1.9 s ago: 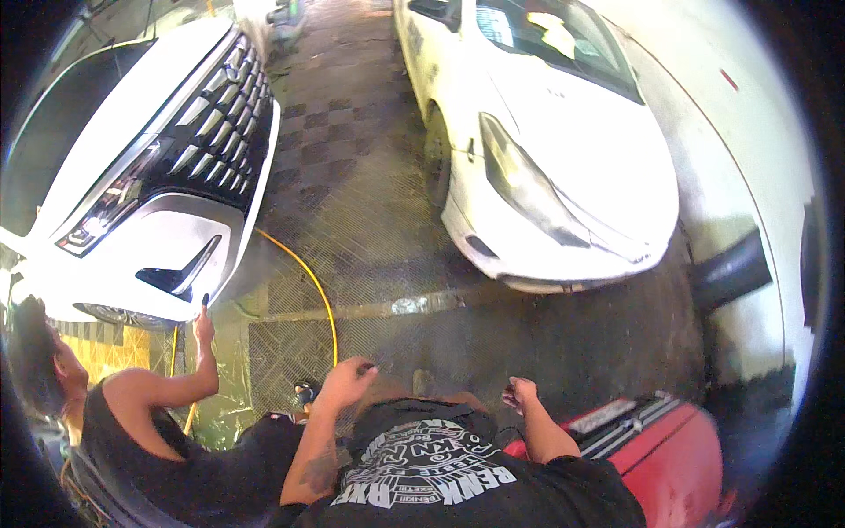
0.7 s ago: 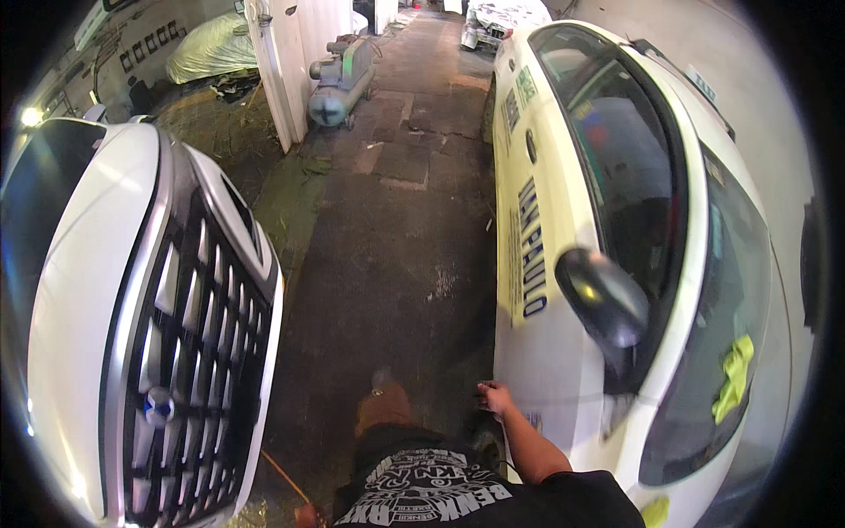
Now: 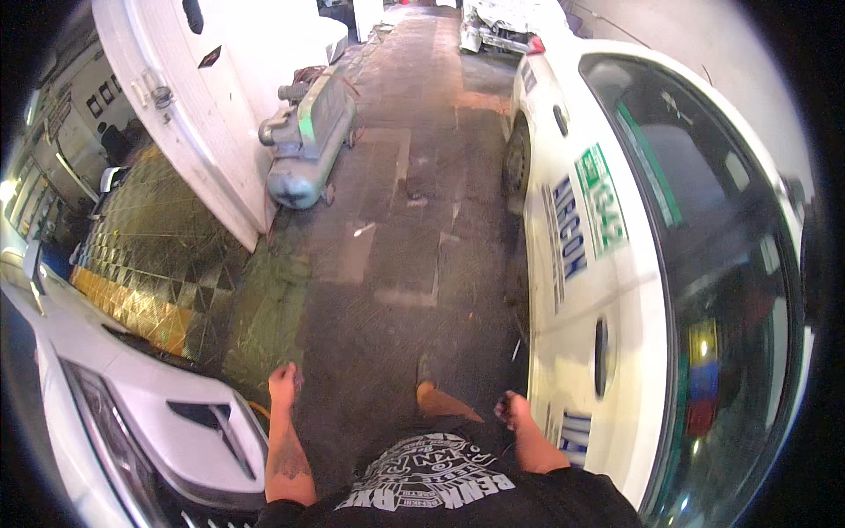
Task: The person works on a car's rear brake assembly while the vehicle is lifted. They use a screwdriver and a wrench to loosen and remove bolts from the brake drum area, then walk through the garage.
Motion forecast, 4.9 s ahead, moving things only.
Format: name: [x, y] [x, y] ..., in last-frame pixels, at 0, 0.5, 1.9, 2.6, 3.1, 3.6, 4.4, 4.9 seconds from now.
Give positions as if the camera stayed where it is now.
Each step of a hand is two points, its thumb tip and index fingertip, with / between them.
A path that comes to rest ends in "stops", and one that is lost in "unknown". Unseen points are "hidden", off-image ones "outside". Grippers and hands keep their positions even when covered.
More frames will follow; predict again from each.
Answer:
left hand: [295, 368]/[300, 376] [346, 300]/[347, 310] [401, 37]/[400, 41] [388, 45]/[388, 48] [393, 24]/[393, 26] [393, 16]/[392, 19] outside outside
right hand: [508, 392]/[504, 395] [471, 197]/[469, 204] [452, 51]/[452, 54] [424, 1]/[419, 6] [423, 3]/[423, 4] outside outside outside

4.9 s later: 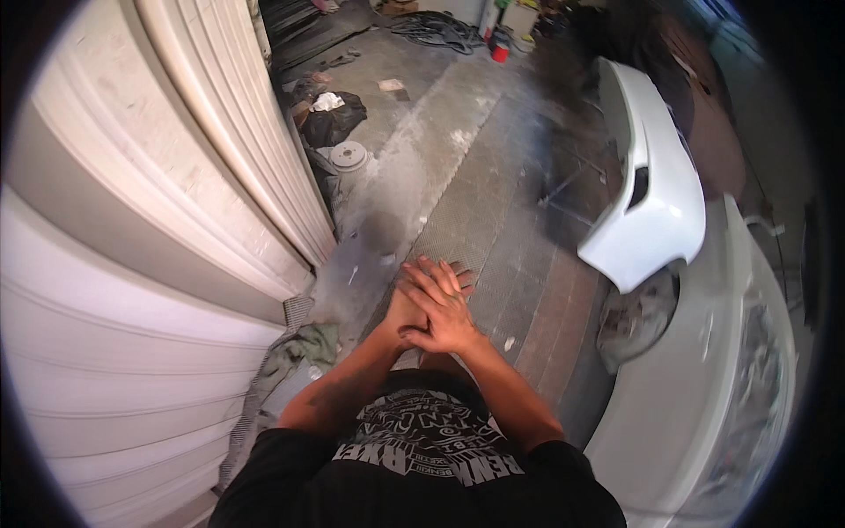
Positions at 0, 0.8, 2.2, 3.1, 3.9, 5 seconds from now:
left hand: [394, 272]/[433, 274] [338, 162]/[333, 174] [166, 144]/[156, 159] [158, 166]/[150, 176] [305, 158]/[307, 165] [385, 50]/[384, 55]
right hand: [405, 326]/[403, 286] [458, 129]/[460, 137] [406, 79]/[411, 85] [399, 78]/[406, 84] [431, 89]/[435, 96] [495, 69]/[496, 77]

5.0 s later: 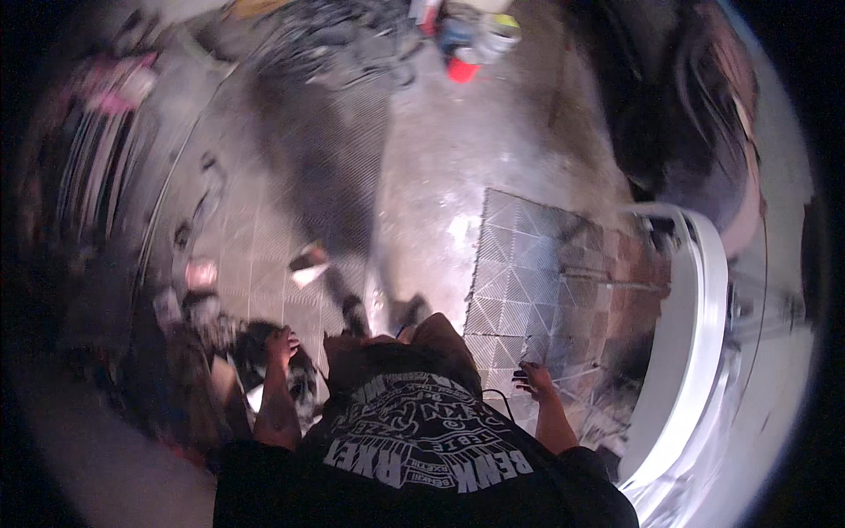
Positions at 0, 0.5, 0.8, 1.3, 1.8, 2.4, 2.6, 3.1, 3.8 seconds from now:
left hand: [288, 327]/[290, 331] [367, 178]/[362, 186] [557, 133]/[549, 139] [635, 111]/[629, 113] [582, 23]/[578, 25] outside outside outside outside
right hand: [521, 363]/[518, 364] [550, 262]/[548, 265] [578, 214]/[572, 222] [560, 199]/[552, 202] [628, 88]/[626, 93] [606, 42]/[604, 44] [587, 3]/[586, 5] outside outside

